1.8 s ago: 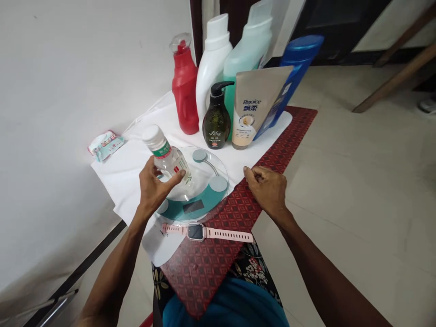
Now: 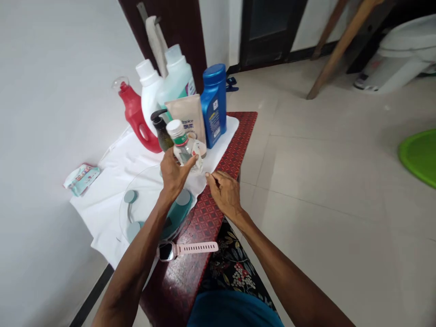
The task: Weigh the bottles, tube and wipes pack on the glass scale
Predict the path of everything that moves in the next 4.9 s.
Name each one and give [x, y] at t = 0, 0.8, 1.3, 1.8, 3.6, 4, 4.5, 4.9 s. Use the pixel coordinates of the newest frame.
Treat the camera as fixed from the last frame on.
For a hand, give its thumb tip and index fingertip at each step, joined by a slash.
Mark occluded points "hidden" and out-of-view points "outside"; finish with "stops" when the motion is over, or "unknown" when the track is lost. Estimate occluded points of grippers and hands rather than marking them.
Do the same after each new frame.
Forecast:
pack of wet wipes: [82, 179] [83, 178] [90, 181] [87, 199] [110, 176] [127, 139] [142, 146] [142, 146]
left hand: [197, 156]/[183, 150] [92, 184]/[65, 179] [96, 185]/[77, 186] [97, 206]/[82, 209] [108, 184]/[97, 189] [129, 144]/[118, 147] [144, 147]/[128, 140] [106, 236]/[111, 234]

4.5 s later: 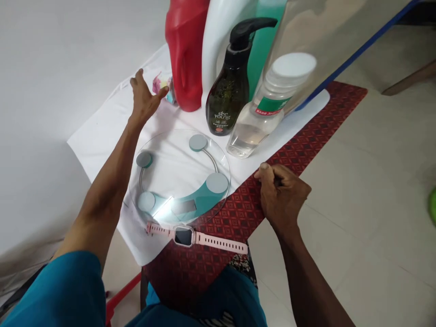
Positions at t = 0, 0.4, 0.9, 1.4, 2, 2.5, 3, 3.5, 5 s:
left hand: [171, 93]/[147, 74] [113, 207]/[116, 199] [129, 206]/[132, 201] [130, 201]/[133, 200] [170, 237]/[140, 204] [163, 214]/[167, 215] [161, 211]/[163, 211] [163, 213]/[164, 213] [165, 212]/[169, 210]
right hand: [263, 163]/[257, 180] [256, 168]/[256, 185] [188, 233]/[203, 221] [186, 231]/[201, 228] [195, 222]/[203, 212] [195, 219]/[202, 207] [177, 220]/[180, 225] [178, 219]/[183, 224] [192, 210]/[188, 210]

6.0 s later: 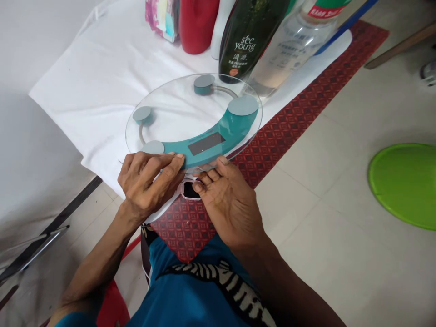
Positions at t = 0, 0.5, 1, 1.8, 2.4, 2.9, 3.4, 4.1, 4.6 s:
clear plastic bottle with green label: [294, 44] [294, 44] [294, 44] [294, 44] [294, 44] [288, 16] outside [0, 3] [0, 3]
left hand: [180, 164]/[188, 159] [183, 168]/[188, 169] [185, 172]/[184, 174] [184, 180]/[187, 176] [228, 73]/[213, 63] [309, 52]/[287, 20] [255, 52]/outside unknown
right hand: [214, 158]/[213, 166] [219, 178]/[214, 176] [253, 178]/[247, 179] [287, 123]/[280, 130] [281, 122]/[270, 135] [282, 122]/[272, 135] [277, 122]/[270, 135] stops

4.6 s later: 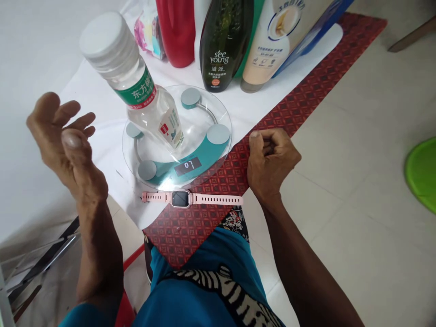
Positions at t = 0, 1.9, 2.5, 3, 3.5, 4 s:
dark green pump bottle: [225, 44] [225, 44] [197, 2] [131, 74] [146, 85] [146, 85]
left hand: [75, 141]/[67, 98] [96, 40]/[72, 29] outside [181, 100]/[142, 89] [131, 121]/[112, 94] [102, 131]/[97, 121]

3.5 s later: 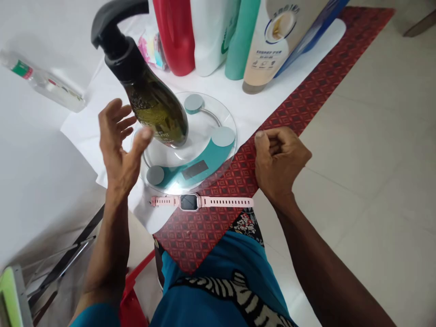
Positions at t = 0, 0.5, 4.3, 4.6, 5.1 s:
red detergent bottle: [175, 35] [175, 35] outside outside [111, 73]
left hand: [139, 132]/[121, 108] [114, 142]/[108, 133] outside/[135, 30] outside/[94, 32] [99, 99]/[109, 136]

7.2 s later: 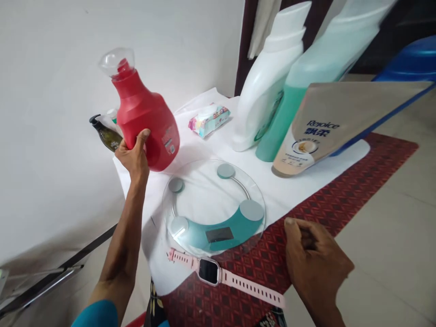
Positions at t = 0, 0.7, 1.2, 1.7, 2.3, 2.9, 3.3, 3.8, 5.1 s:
pack of wet wipes: [209, 119] [209, 119] [220, 117] [195, 124] [205, 194] [200, 200] [203, 189] [152, 165] [144, 152]
red detergent bottle: [146, 118] [143, 107] [146, 112] stops
left hand: [143, 126]/[137, 145] [145, 114]/[143, 118] [218, 124]/[198, 106] [190, 129]/[176, 126] [205, 194]/[185, 177] [168, 198]/[144, 170] [207, 209]/[184, 175] [149, 175]/[139, 175] [277, 80]/[250, 100]

